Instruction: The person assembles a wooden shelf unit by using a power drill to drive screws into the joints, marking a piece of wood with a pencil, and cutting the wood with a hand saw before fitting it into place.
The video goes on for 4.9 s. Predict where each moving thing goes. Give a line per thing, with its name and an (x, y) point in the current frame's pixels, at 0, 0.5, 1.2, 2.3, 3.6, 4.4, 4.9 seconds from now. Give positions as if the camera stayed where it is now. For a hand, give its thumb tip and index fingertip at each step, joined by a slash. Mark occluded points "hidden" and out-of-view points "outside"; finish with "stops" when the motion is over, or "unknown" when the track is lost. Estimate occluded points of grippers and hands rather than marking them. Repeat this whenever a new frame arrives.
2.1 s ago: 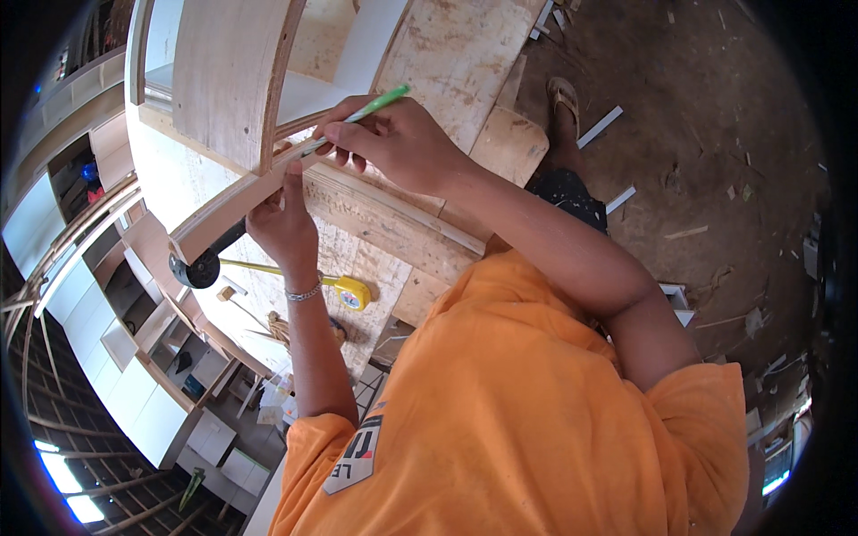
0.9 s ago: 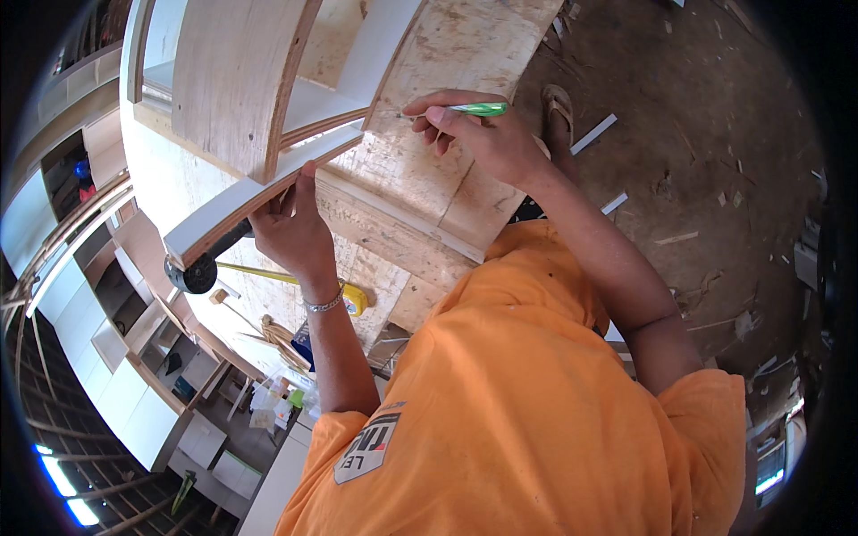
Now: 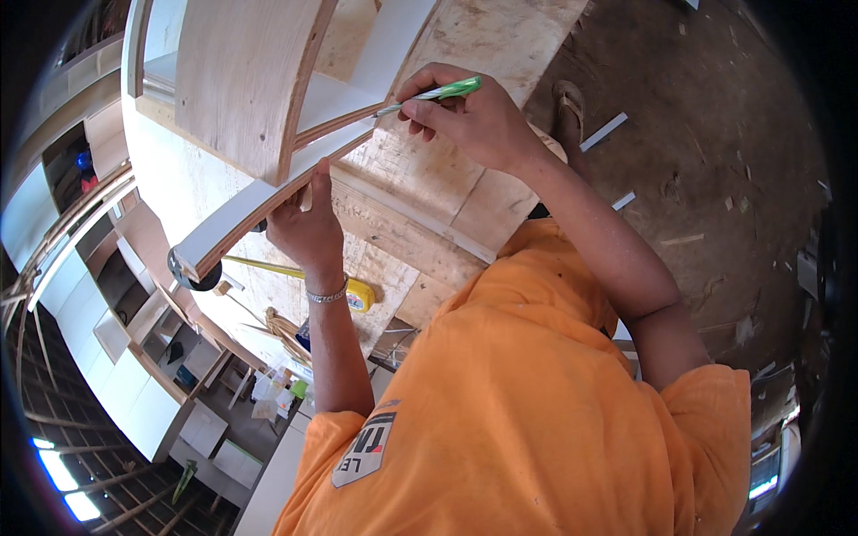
green and white pen: (429, 96) (427, 99) (371, 121) (432, 110) hidden hidden hidden
left hand: (320, 164)/(293, 167) (320, 164)/(300, 170) (327, 165)/(307, 165) (330, 162)/(311, 164) unknown
right hand: (406, 108)/(403, 106) (407, 109)/(399, 106) (363, 126)/(350, 127) (432, 109)/(405, 113) unknown

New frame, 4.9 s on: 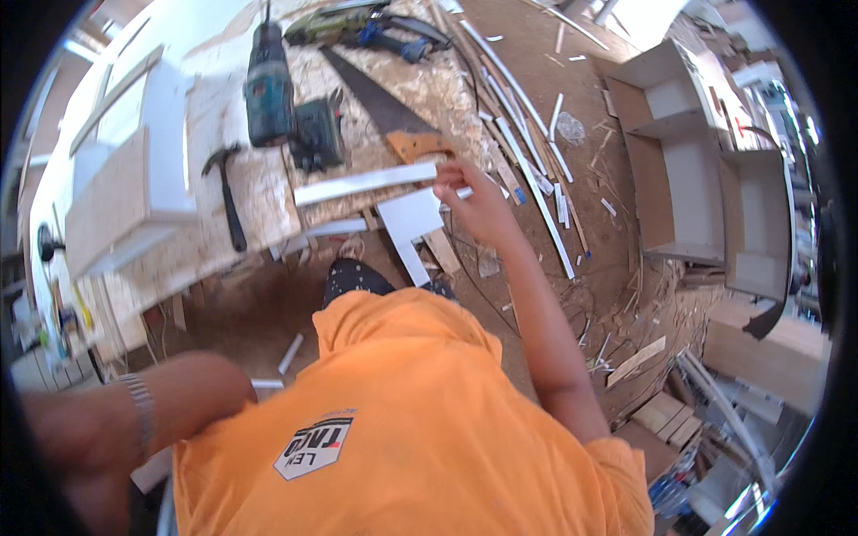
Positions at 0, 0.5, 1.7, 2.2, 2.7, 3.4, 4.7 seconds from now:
white-faced plywood strip: (366, 182) (366, 182) (479, 149) stops
hand saw with wooden handle: (385, 110) (377, 106) (567, 160) (528, 167) (531, 175) (548, 187) (551, 166)
right hand: (436, 195)/(440, 167) (435, 177)/(423, 152) (573, 241)/(574, 239) (531, 238)/(543, 206) (536, 245)/(541, 220) (550, 270)/(558, 236) (564, 248)/(563, 222)

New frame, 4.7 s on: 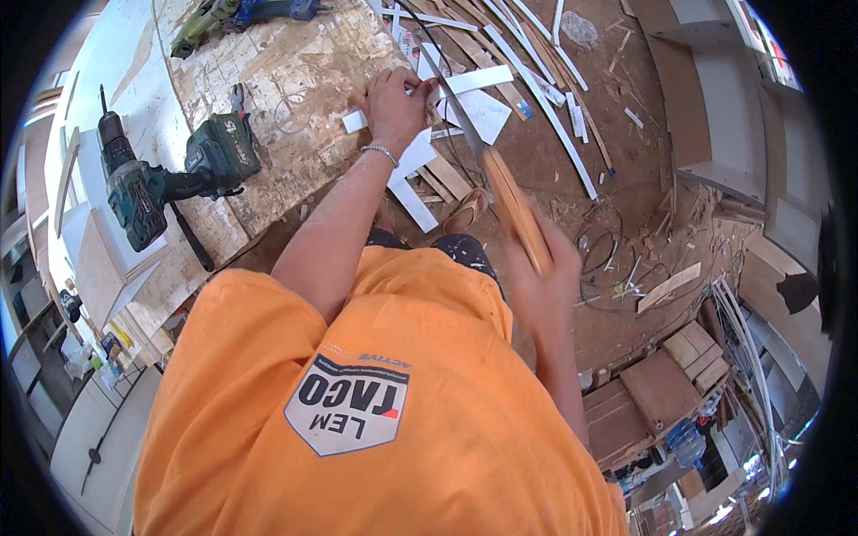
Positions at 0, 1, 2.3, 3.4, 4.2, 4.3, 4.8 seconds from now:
hand saw with wooden handle: (476, 141) (447, 80) (508, 221) (490, 154) (442, 77) (485, 144) (467, 120)
left hand: (431, 83)/(417, 87) (423, 95)/(418, 91) (425, 97)/(415, 94) (418, 101)/(410, 97) (422, 98)/(412, 96) stops
right hand: (514, 246)/(521, 201) (494, 173)/(501, 135) (527, 315)/(541, 254) (521, 257)/(526, 194) (469, 157)/(475, 123) (515, 260)/(525, 199) (497, 214)/(508, 172)

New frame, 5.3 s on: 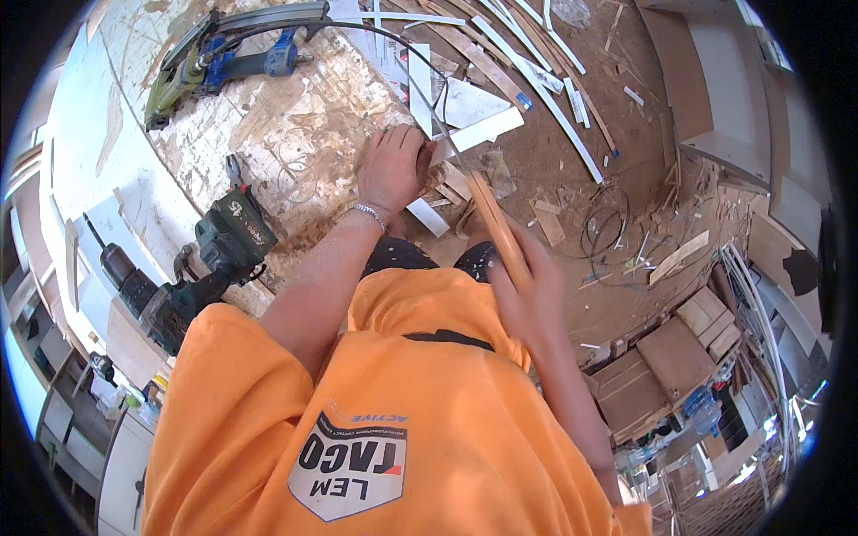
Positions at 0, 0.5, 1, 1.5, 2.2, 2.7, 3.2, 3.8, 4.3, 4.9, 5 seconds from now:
hand saw with wooden handle: (466, 170) (451, 153) (444, 138) (441, 124) (457, 154) (449, 140) (444, 135) (446, 133) (440, 123) (444, 131) (495, 210)
right hand: (500, 264)/(506, 218) (488, 256)/(497, 209) (480, 235)/(489, 191) (473, 209)/(478, 172) (496, 251)/(499, 207) (491, 236)/(498, 190) (479, 224)/(485, 179) (486, 238)/(490, 192) (471, 215)/(480, 177) (481, 232)/(489, 191) (530, 313)/(534, 260)

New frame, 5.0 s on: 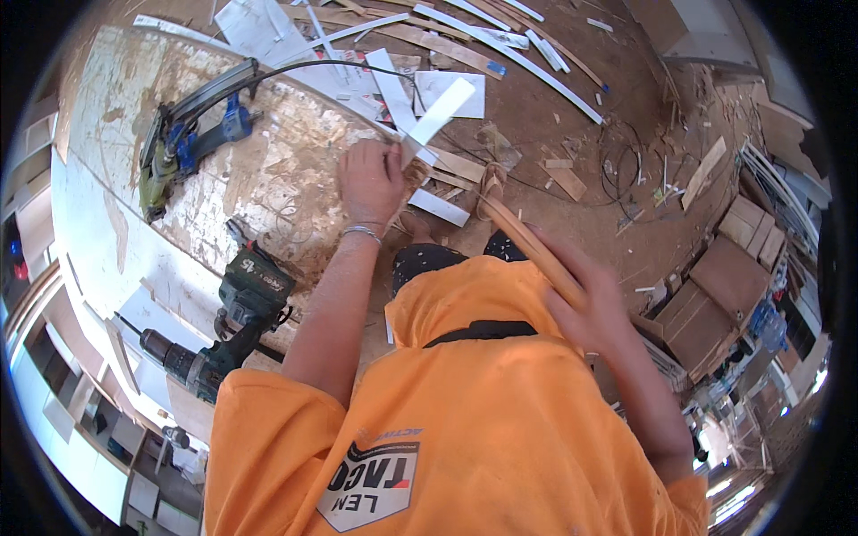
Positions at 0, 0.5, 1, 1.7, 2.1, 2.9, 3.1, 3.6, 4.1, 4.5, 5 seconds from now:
white-faced plywood strip: (413, 142) (432, 157) (439, 160) (403, 146) (402, 149) (402, 147) (404, 148) (404, 146) (402, 148) (394, 155) (367, 172)
hand saw with wooden handle: (472, 192) (434, 154) (440, 149) (431, 160) (443, 174) (434, 172) (448, 178) (476, 198) (474, 201) (500, 152) (538, 142)
left hand: (397, 150)/(386, 155) (411, 167)/(402, 166) (424, 162)/(413, 164) (352, 127)/(341, 125) (356, 133)/(341, 123) (355, 134)/(342, 119) (357, 132)/(345, 119) (360, 134)/(347, 119) (354, 137)/(343, 122) (353, 129)/(343, 119) (386, 169)/(357, 151)
right hand: (538, 286)/(528, 230) (486, 236)/(480, 188) (481, 226)/(482, 172) (497, 258)/(489, 195) (515, 272)/(507, 218) (497, 266)/(492, 205) (515, 274)/(508, 214) (540, 283)/(528, 231) (532, 287)/(523, 233) (548, 229)/(550, 190) (591, 202)/(581, 164)

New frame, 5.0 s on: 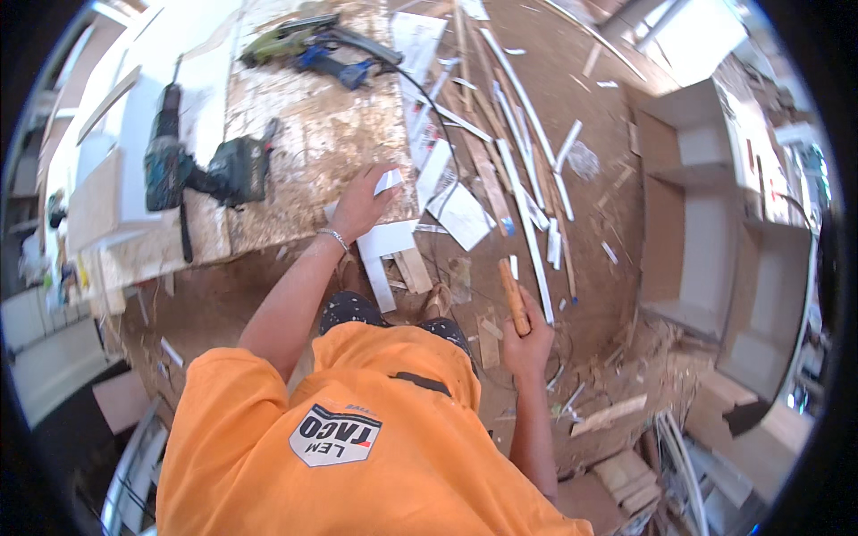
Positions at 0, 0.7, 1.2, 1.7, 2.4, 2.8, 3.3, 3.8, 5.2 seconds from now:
white-faced plywood strip: (381, 185) (280, 398) (247, 414) (119, 348) (95, 267) (87, 254) (91, 252) stops
hand saw with wooden handle: (500, 259) (345, 280) (280, 365) (154, 327) (143, 157) (192, 223) (154, 250) stops
left hand: (393, 194)/(388, 168) (258, 368)/(262, 364) (224, 398)/(229, 393) (101, 339)/(103, 316) (91, 261)/(92, 257) (87, 252)/(84, 244) (91, 250)/(87, 243) (91, 253)/(92, 243) (92, 254)/(95, 242)
right hand: (510, 322)/(520, 291) (418, 337)/(396, 308) (333, 415)/(312, 393) (154, 318)/(154, 289) (162, 192)/(159, 165) (215, 249)/(205, 210) (133, 248)/(133, 226) (78, 264)/(71, 249) (97, 234)/(102, 230)

